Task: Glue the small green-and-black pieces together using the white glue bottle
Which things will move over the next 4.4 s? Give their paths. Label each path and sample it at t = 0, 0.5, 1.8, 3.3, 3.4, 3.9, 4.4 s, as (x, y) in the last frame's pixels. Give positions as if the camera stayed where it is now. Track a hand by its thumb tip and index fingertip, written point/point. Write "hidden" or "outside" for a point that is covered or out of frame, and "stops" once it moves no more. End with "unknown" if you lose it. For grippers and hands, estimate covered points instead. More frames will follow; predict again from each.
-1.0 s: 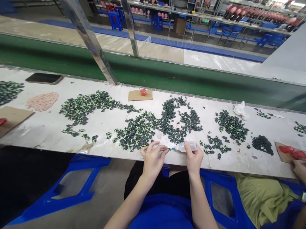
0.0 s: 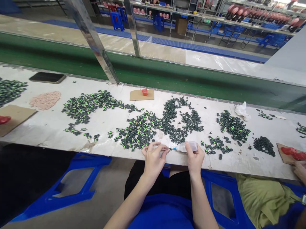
white glue bottle with blue tip: (185, 147) (194, 143) (196, 138) (196, 138) (196, 138) (196, 138) (198, 139)
small green-and-black piece: (170, 149) (170, 149) (170, 149) (175, 155) (175, 156) hidden hidden
small dark plastic piece: hidden hidden (179, 147) (176, 155) (177, 157) hidden hidden
left hand: (166, 149)/(168, 150) (167, 150)/(169, 149) (168, 149)/(171, 146) (175, 157)/(168, 146) (176, 158)/(167, 147) (154, 142)/(152, 142) (157, 139)/(160, 141)
right hand: (186, 142)/(187, 148) (194, 143)/(196, 143) (181, 147)/(179, 146) (176, 158)/(179, 150) (177, 160)/(179, 150) (204, 149)/(205, 145) (191, 138)/(197, 135)

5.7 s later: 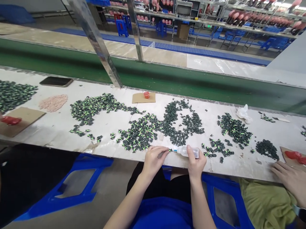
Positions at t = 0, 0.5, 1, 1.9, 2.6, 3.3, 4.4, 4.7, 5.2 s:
white glue bottle with blue tip: (187, 151) (186, 151) (186, 151) (199, 140) stops
small green-and-black piece: (171, 150) (170, 151) (171, 151) (170, 151) (170, 151) (171, 152) (172, 153) (174, 152) (176, 157)
small dark plastic piece: hidden hidden hidden hidden (184, 144) (178, 147) (173, 152) (175, 152) (177, 157)
left hand: (168, 151)/(170, 152) (168, 151)/(169, 152) (168, 150)/(169, 152) (170, 144)/(172, 143) (166, 147)/(170, 138) (168, 151)/(172, 152) (169, 152)/(174, 153) (172, 155)/(175, 153) (176, 159)/(171, 150)
right hand: (188, 146)/(189, 156) (188, 146)/(189, 157) (188, 146)/(190, 157) (194, 139)/(202, 136) (186, 144)/(183, 143) (184, 150)/(178, 146) (173, 153)/(172, 152) (175, 155)/(176, 148) (178, 160)/(175, 155)

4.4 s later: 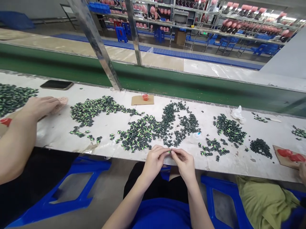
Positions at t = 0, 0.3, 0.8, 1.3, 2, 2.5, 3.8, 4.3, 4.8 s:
white glue bottle with blue tip: (196, 137) (196, 137) (196, 137) (196, 137) (193, 149) (184, 150) (184, 150) (193, 148) (195, 143)
small dark plastic piece: (171, 150) (173, 151) (175, 155) hidden hidden hidden hidden hidden hidden
left hand: (167, 151)/(172, 152) (170, 153)/(172, 151) (174, 157)/(169, 149) (149, 146)/(151, 145) (166, 151)/(168, 154) (166, 152)/(166, 151) (165, 151)/(166, 153) (165, 152)/(167, 151) (167, 145)/(171, 147)
right hand: (171, 152)/(170, 150) (173, 153)/(173, 147) (176, 158)/(172, 153) (192, 143)/(204, 136) (189, 150)/(192, 148) (184, 145)/(185, 152) (185, 145)/(186, 153) (194, 147)/(193, 149) (189, 143)/(199, 139)

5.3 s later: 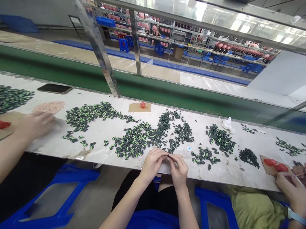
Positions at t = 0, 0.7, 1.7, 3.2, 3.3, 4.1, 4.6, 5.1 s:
white glue bottle with blue tip: (187, 152) (187, 152) (187, 152) (187, 152) (187, 152) (182, 157) (174, 154) (174, 153)
left hand: (165, 155)/(169, 156) (160, 158)/(163, 157) (163, 158)/(166, 155) (146, 146)/(147, 145) (148, 147)/(150, 145) (156, 158)/(157, 156) stops
right hand: (170, 159)/(167, 157) (171, 156)/(170, 154) (167, 159)/(165, 160) (198, 157)/(199, 156) (189, 156)/(195, 151) (180, 156)/(181, 155) (175, 150)/(175, 156) (174, 150)/(175, 156)

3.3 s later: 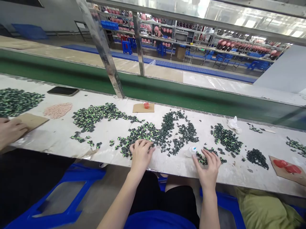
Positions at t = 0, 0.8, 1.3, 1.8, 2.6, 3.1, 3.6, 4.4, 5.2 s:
white glue bottle with blue tip: (192, 152) (187, 157) (179, 154) (178, 153) (179, 154) (188, 149) (192, 151) stops
left hand: (152, 147)/(154, 145) (161, 158)/(162, 156) (160, 157)/(162, 156) (160, 156)/(162, 156) (160, 156)/(162, 156) (159, 155)/(162, 154) (161, 151)/(162, 153) (160, 157)/(164, 155) (162, 156)/(167, 157)
right hand: (194, 156)/(200, 151) (185, 156)/(186, 155) (180, 150)/(180, 156) (179, 150)/(180, 157) (179, 149)/(180, 156) (184, 152)/(192, 152) (186, 152)/(195, 147) (175, 156)/(173, 158) (170, 158)/(168, 158)

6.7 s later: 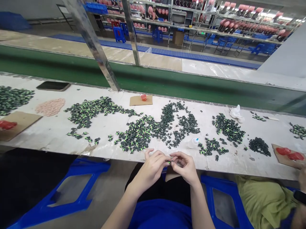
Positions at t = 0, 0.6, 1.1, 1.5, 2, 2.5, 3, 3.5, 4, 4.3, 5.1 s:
white glue bottle with blue tip: (194, 143) (194, 143) (189, 149) (187, 150) (183, 148) (182, 148) (182, 148) (182, 148) (192, 147) (196, 140) (193, 143)
left hand: (165, 161)/(171, 161) (148, 142)/(151, 142) (163, 150)/(166, 152) (163, 153)/(165, 151) (163, 152)/(164, 152) (163, 152)/(164, 153) (163, 152)/(164, 153) (163, 152)/(164, 153) (163, 151)/(164, 152) (168, 149)/(167, 148) (171, 148)/(176, 151)
right hand: (170, 162)/(168, 157) (193, 147)/(203, 140) (182, 151)/(188, 148) (184, 151)/(185, 148) (182, 145)/(181, 148) (181, 146)/(180, 149) (181, 145)/(181, 150) (181, 146)/(181, 150) (193, 145)/(191, 147) (191, 142)/(203, 143) (174, 150)/(174, 148)

